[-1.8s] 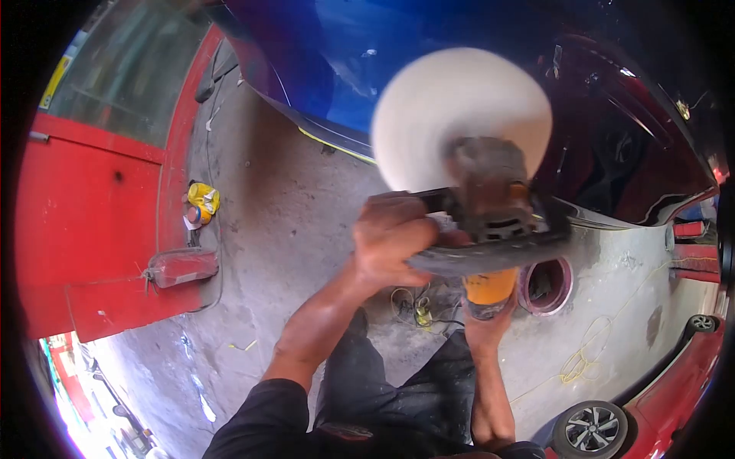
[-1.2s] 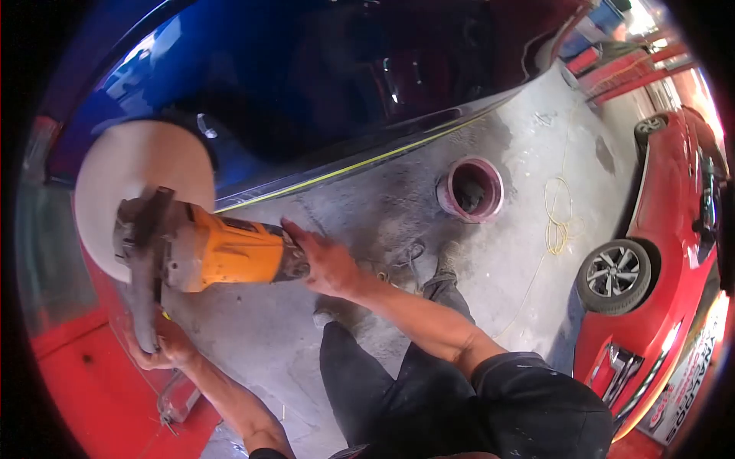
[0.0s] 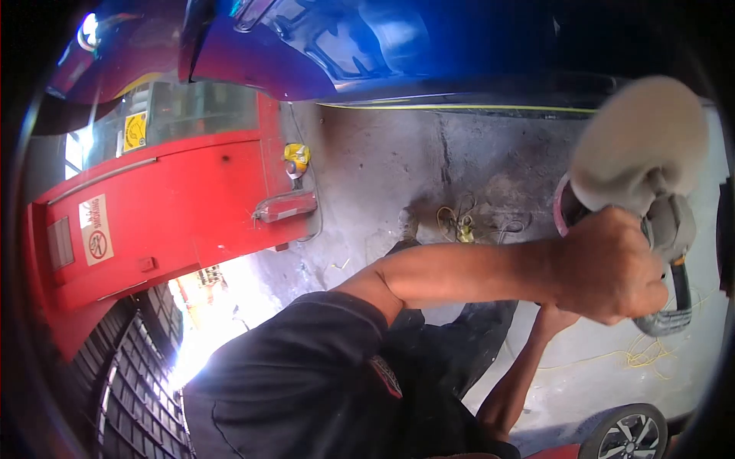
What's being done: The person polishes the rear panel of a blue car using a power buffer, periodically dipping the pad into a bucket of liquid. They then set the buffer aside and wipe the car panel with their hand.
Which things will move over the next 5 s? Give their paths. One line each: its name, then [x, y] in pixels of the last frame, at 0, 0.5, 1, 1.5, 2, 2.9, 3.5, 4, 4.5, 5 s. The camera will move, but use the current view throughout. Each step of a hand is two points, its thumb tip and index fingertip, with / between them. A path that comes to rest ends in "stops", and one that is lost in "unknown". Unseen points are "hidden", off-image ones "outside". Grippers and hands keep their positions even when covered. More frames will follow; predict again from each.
orange power buffer with wool pad: [655, 218] [626, 248] [620, 248] [589, 225] [404, 173] [518, 189] [374, 153] [296, 144] [399, 107] [432, 124]
left hand: [627, 304]/[624, 290] [616, 306]/[616, 299] [609, 308]/[618, 299] [537, 301]/[548, 287] [329, 232]/[323, 220] [424, 259]/[434, 238] [291, 188]/[285, 176] [254, 171]/[253, 169] [310, 177]/[305, 164] [339, 191]/[332, 174]
right hand: [543, 283]/[578, 280] [522, 310]/[552, 306] [521, 310]/[553, 306] [481, 297]/[532, 298] [355, 247]/[402, 253] [454, 272]/[490, 265] [385, 230]/[416, 225] [343, 203]/[362, 181] [405, 211]/[450, 210] [418, 223]/[464, 221]

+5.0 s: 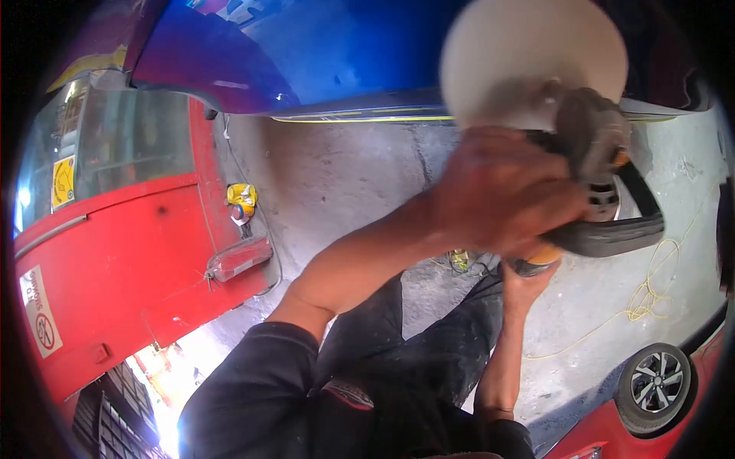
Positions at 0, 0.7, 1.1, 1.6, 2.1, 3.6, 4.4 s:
orange power buffer with wool pad: [580, 143] [285, 196] [365, 253] [463, 260] [444, 267] [263, 210] [263, 181]
left hand: [558, 234]/[558, 209] [253, 234]/[243, 235] [359, 283]/[342, 294] [485, 296]/[467, 305] [458, 325]/[434, 327] [219, 253]/[203, 244] [220, 203]/[212, 200]
right hand: [503, 253]/[552, 240] [373, 258]/[382, 216] [432, 313]/[442, 271] [489, 328]/[505, 287] [460, 341]/[487, 300] [266, 277]/[304, 268] [253, 243]/[289, 238]

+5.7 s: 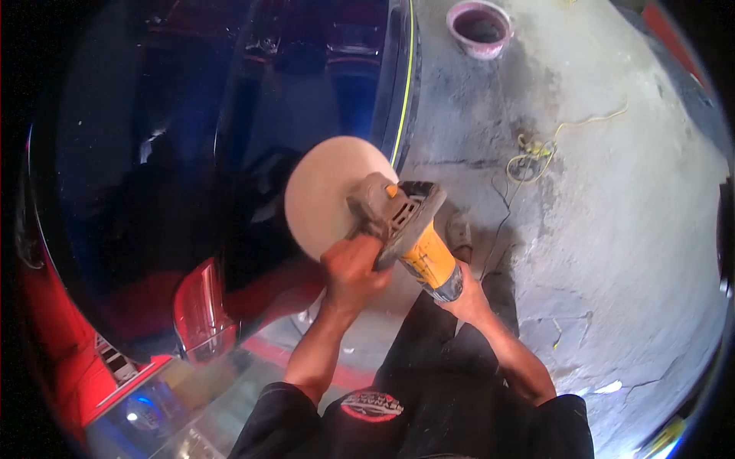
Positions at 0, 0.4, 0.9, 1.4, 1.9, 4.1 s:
orange power buffer with wool pad: [388, 218] [378, 222] [370, 91] [380, 31] [387, 13] hidden
left hand: [384, 258]/[376, 255] [380, 270]/[372, 265] [383, 105]/[365, 96] [395, 25]/[387, 11] outside unknown
right hand: [435, 297]/[452, 258] [431, 305]/[445, 263] [440, 219]/[452, 177] [450, 159]/[461, 114] [466, 134]/[470, 93] unknown

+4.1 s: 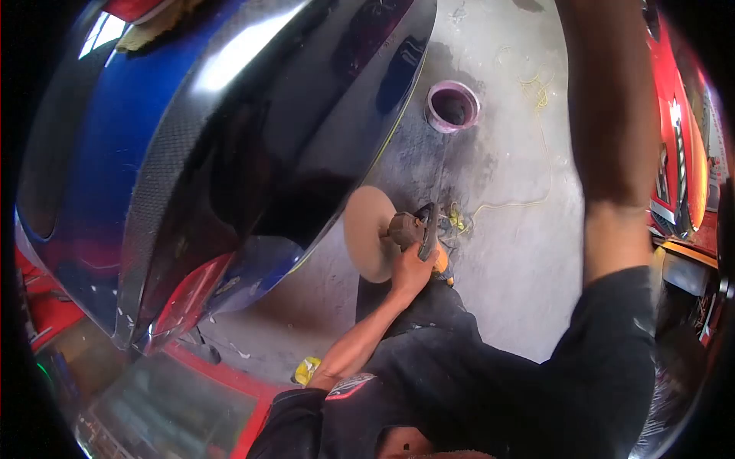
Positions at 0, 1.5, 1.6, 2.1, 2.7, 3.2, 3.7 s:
orange power buffer with wool pad: hidden [385, 281] [377, 289] [342, 337] [360, 346] [320, 321] [317, 309]

